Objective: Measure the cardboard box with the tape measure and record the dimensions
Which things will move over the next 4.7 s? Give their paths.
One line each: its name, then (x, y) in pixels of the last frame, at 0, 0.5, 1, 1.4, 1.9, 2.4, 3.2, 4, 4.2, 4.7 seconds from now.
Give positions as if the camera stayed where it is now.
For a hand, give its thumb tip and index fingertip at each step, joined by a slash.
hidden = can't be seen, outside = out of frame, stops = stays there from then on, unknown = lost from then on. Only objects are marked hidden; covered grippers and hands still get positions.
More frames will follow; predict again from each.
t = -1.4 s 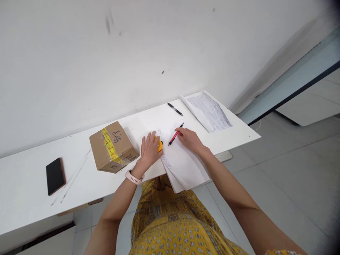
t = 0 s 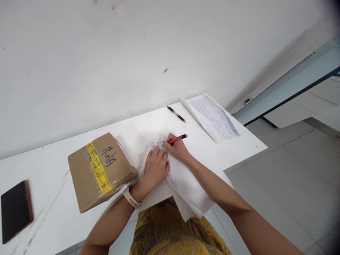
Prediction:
yellow tape measure: hidden hidden hidden hidden hidden hidden hidden (164, 175) (168, 206) outside
red and black pen: (176, 140) (176, 140) (177, 139) (176, 139) (176, 139) (176, 139) (177, 139) (183, 154) stops
right hand: (163, 142)/(170, 144) (163, 143)/(169, 145) (163, 142)/(169, 145) (164, 142)/(170, 145) (164, 142)/(170, 144) (164, 142)/(170, 144) (164, 141)/(170, 144) (180, 154)/(171, 153) (171, 186)/(166, 191) (109, 156)/(127, 157)

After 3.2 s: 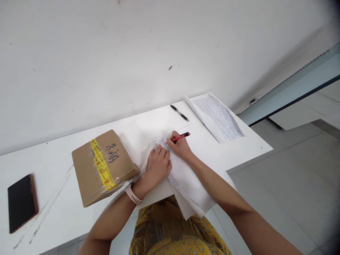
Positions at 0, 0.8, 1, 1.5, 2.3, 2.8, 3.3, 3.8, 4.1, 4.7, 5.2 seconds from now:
yellow tape measure: hidden (166, 173) (170, 204) outside outside outside outside (98, 253) outside (9, 243) (42, 222)
red and black pen: (180, 137) (185, 153) stops
left hand: (168, 160)/(169, 156) (173, 179)/(158, 152) (178, 211)/(157, 175) outside/(165, 246) outside/(156, 238) outside/(152, 239) outside/(149, 246) (100, 254)/(96, 226) outside (19, 226)/(48, 208) (45, 209)/(67, 198)
right hand: (167, 140)/(173, 142) (183, 153)/(174, 151) (174, 184)/(168, 188) (113, 152)/(130, 153) (76, 166)/(91, 162) (93, 138)/(107, 140) (90, 135)/(104, 138) (138, 174)/(133, 156) (139, 141)/(127, 136) (116, 166)/(123, 166) (121, 166)/(129, 166)

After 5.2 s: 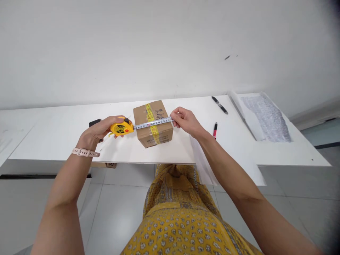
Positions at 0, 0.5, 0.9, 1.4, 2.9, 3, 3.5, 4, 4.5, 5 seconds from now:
yellow tape measure: (122, 127) (126, 127) (128, 131) (125, 128) (160, 193) (167, 199) (144, 157) (159, 154) (180, 158) (180, 155)
cardboard box with yellow tape: (153, 124) (153, 124) (153, 124) (153, 124) (153, 124) (153, 124) (156, 124) (173, 120) (178, 121) (177, 121)
left hand: (126, 121)/(131, 125) (131, 124)/(138, 126) (132, 133)/(139, 129) (137, 125)/(139, 128) (171, 173)/(170, 179) (169, 179)/(171, 183) (143, 143)/(142, 147) (160, 137)/(159, 144) (187, 142)/(181, 148) (185, 139)/(181, 146)
right hand: (169, 114)/(172, 119) (166, 117)/(168, 119) (166, 119)/(169, 120) (166, 120)/(170, 120) (183, 129)/(188, 135) (182, 133)/(183, 138) (166, 140)/(163, 123) (188, 102)/(188, 105) (199, 105)/(193, 105) (195, 105)/(181, 101)

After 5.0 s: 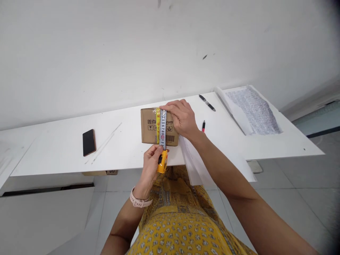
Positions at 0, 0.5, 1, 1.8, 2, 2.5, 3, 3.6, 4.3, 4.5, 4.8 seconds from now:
yellow tape measure: (162, 161) (162, 158) (162, 157) (161, 159) (161, 159) (160, 160) (160, 191) (176, 199) (151, 151) (149, 141) (145, 141)
cardboard box with yellow tape: (159, 127) (161, 121) (161, 122) (160, 124) (160, 124) (160, 124) (154, 123) (154, 123) (152, 122) (150, 114) (148, 114)
red and black pen: (203, 128) (203, 128) (203, 128) (203, 128) (203, 128) (203, 128) (203, 128) (203, 128) (203, 130) (203, 128) (212, 117)
left hand: (165, 145)/(164, 151) (166, 144)/(164, 147) (166, 143)/(165, 146) (165, 144)/(165, 147) (165, 144)/(164, 147) (164, 147)/(164, 149) (162, 175)/(163, 180) (175, 206)/(181, 196) (158, 152)/(149, 143) (156, 143)/(146, 135) (186, 144)/(189, 140)
right hand: (172, 111)/(159, 108) (174, 104)/(162, 104) (172, 105)/(161, 103) (171, 108)/(160, 104) (171, 109)/(160, 104) (172, 109)/(161, 104) (172, 135)/(162, 127) (184, 170)/(176, 172) (197, 127)/(201, 124) (204, 127)/(198, 125) (207, 117)/(211, 113)

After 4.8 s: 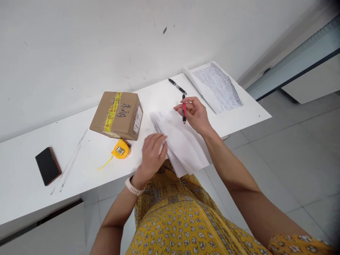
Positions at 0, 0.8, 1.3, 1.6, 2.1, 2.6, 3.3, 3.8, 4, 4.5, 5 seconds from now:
red and black pen: (184, 109) (172, 110) (170, 112) (169, 112) (170, 111) (169, 110) stops
left hand: (164, 144)/(167, 139) (174, 141)/(168, 126) stops
right hand: (179, 110)/(182, 104) (160, 113)/(166, 115) (161, 115)/(168, 118) (160, 115)/(168, 118) (162, 115)/(168, 118) stops

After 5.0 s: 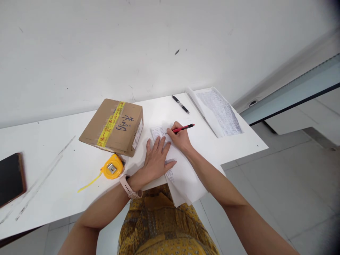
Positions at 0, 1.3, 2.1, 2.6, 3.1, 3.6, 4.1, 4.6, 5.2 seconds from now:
yellow tape measure: (113, 167) (115, 169) (129, 214) (97, 201) (78, 227) (71, 247) (95, 218) (112, 221) (112, 219)
cardboard box with yellow tape: (113, 127) (113, 127) (113, 127) (113, 127) (112, 139) (99, 160) (89, 174) stops
red and black pen: (182, 128) (183, 159) stops
left hand: (176, 161)/(170, 143) (121, 176)/(106, 165) outside/(123, 191) (72, 227)/(101, 192) (49, 247)/(87, 209) outside/(78, 227) (59, 246)/(95, 217) outside/(111, 221) (89, 249)/(110, 218)
right hand: (167, 130)/(174, 133) (188, 138)/(178, 128) (138, 210)/(139, 201) (125, 85)/(125, 96) (117, 144)/(114, 113) (111, 144)/(101, 119) (88, 114)/(96, 126) (96, 123)/(97, 127) (97, 123)/(98, 125)

